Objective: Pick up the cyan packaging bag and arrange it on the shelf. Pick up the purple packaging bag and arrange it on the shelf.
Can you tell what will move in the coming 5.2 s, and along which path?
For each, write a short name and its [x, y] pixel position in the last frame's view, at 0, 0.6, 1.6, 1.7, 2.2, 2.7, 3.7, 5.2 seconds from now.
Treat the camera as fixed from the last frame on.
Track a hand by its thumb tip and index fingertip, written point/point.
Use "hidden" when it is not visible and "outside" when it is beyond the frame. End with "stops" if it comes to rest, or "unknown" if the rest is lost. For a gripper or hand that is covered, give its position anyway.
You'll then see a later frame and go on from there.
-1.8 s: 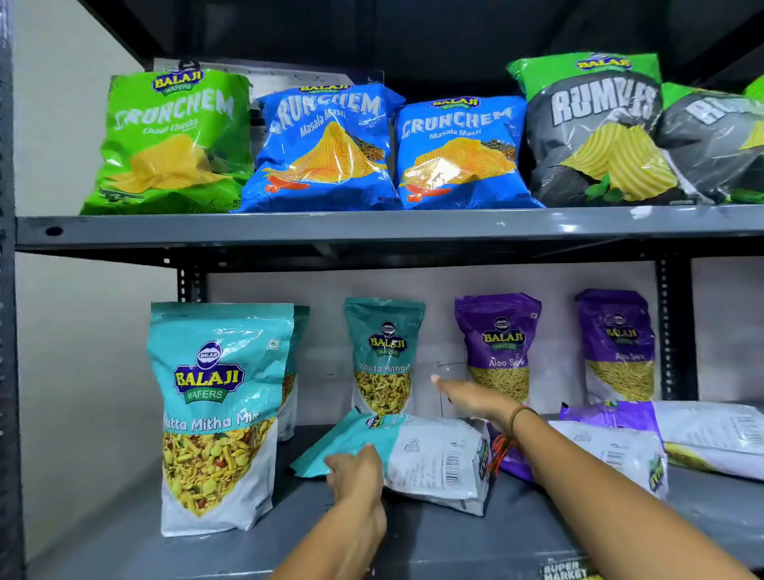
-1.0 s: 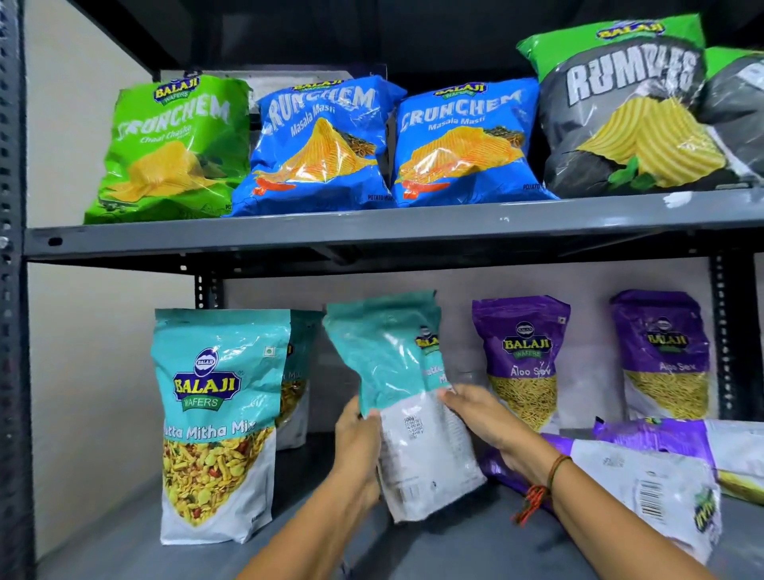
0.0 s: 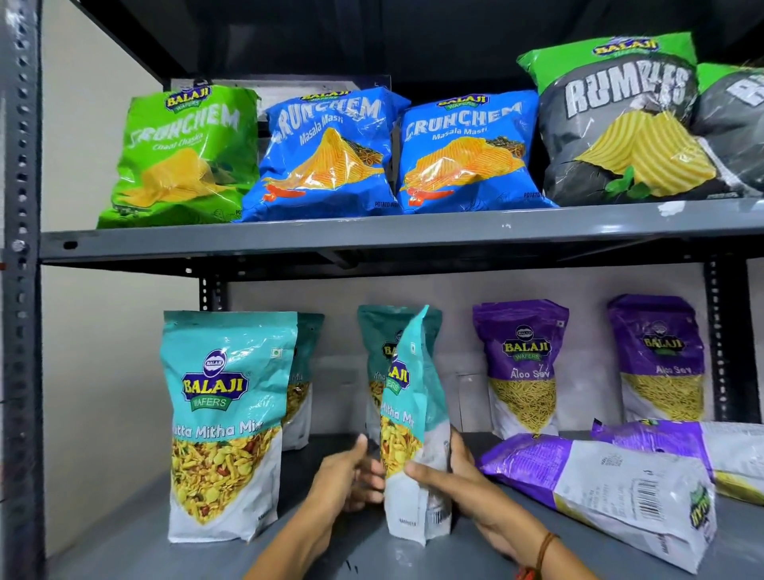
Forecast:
cyan Balaji snack bag: [414, 428] [414, 410] [387, 410] stops
purple Aloo Sev bag: [603, 493] [603, 493] [603, 493] [629, 489] [668, 478] [621, 400] [591, 414] [585, 405]
purple Aloo Sev bag: [698, 452] [698, 452] [698, 452] [698, 452] [698, 452] [698, 452] [698, 452] outside
left hand: [366, 433]/[382, 473] [418, 485]/[388, 442] [574, 481]/[523, 458] [594, 499]/[565, 489] [590, 500]/[590, 472] [544, 418]/[565, 399] [527, 423]/[559, 447] [734, 447]/[684, 452]
right hand: [402, 475]/[421, 422] [434, 468]/[442, 443] [588, 405]/[583, 390] [624, 428]/[625, 437] [616, 445]/[612, 467] [596, 447]/[604, 413] [595, 475]/[588, 437] [731, 393]/[732, 399]

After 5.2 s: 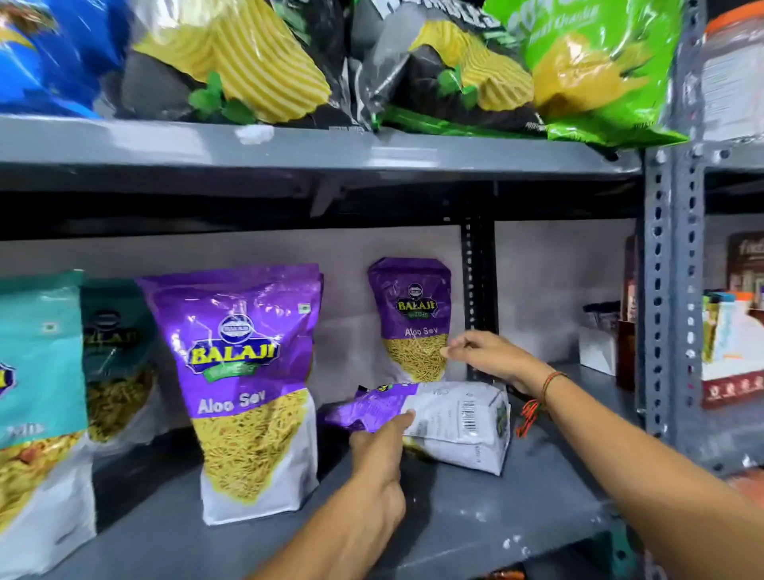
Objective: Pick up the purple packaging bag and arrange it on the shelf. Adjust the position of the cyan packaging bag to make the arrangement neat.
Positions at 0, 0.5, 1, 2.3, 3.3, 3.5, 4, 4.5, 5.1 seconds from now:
purple Aloo Sev bag: [245, 392] [245, 392] [245, 392] [245, 392] [245, 392] [245, 392] [260, 391] [274, 395] [275, 392]
purple Aloo Sev bag: [424, 422] [430, 408] [438, 357] [439, 359] [462, 358] stops
left hand: [413, 410]/[389, 418] [429, 418]/[423, 396] [416, 396]/[424, 369] [465, 416]/[433, 387] [472, 386]/[398, 347] [341, 362]/[272, 331] [257, 504]/[257, 452] [275, 500]/[256, 443] outside
right hand: [439, 352]/[447, 356] [460, 374]/[453, 390] [475, 388]/[476, 364] [481, 409]/[475, 380] [479, 361]/[512, 291] [389, 369]/[424, 288] [272, 483]/[278, 432] [279, 472]/[328, 380] [4, 541]/[121, 416]

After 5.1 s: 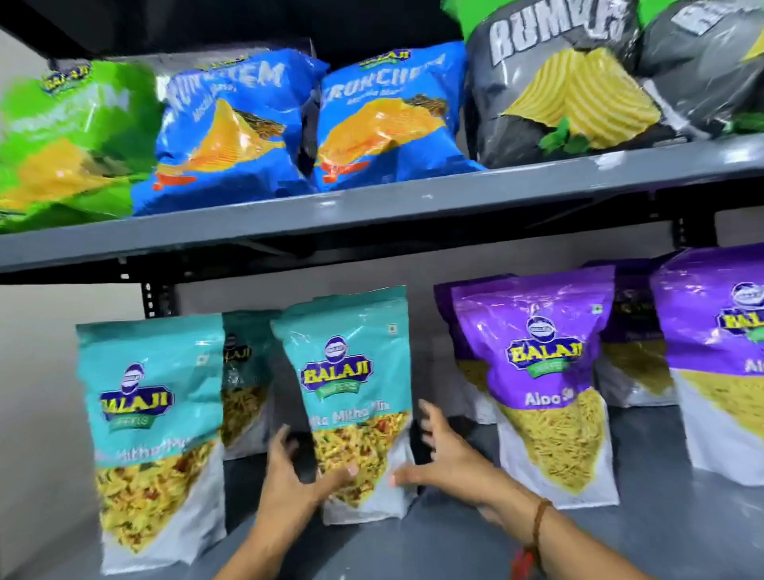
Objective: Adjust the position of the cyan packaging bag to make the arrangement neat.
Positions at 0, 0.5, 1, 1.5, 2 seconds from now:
cyan Balaji snack bag: [155, 440] [155, 440] [155, 440] [174, 433] [160, 434]
left hand: [359, 474]/[289, 427] [345, 512]/[337, 462] [197, 457]/[153, 415] [141, 554]/[140, 485] [115, 562]/[136, 481]
right hand: [384, 484]/[413, 401] [371, 511]/[380, 446] [304, 447]/[341, 382] [169, 546]/[228, 465] [141, 559]/[187, 495]

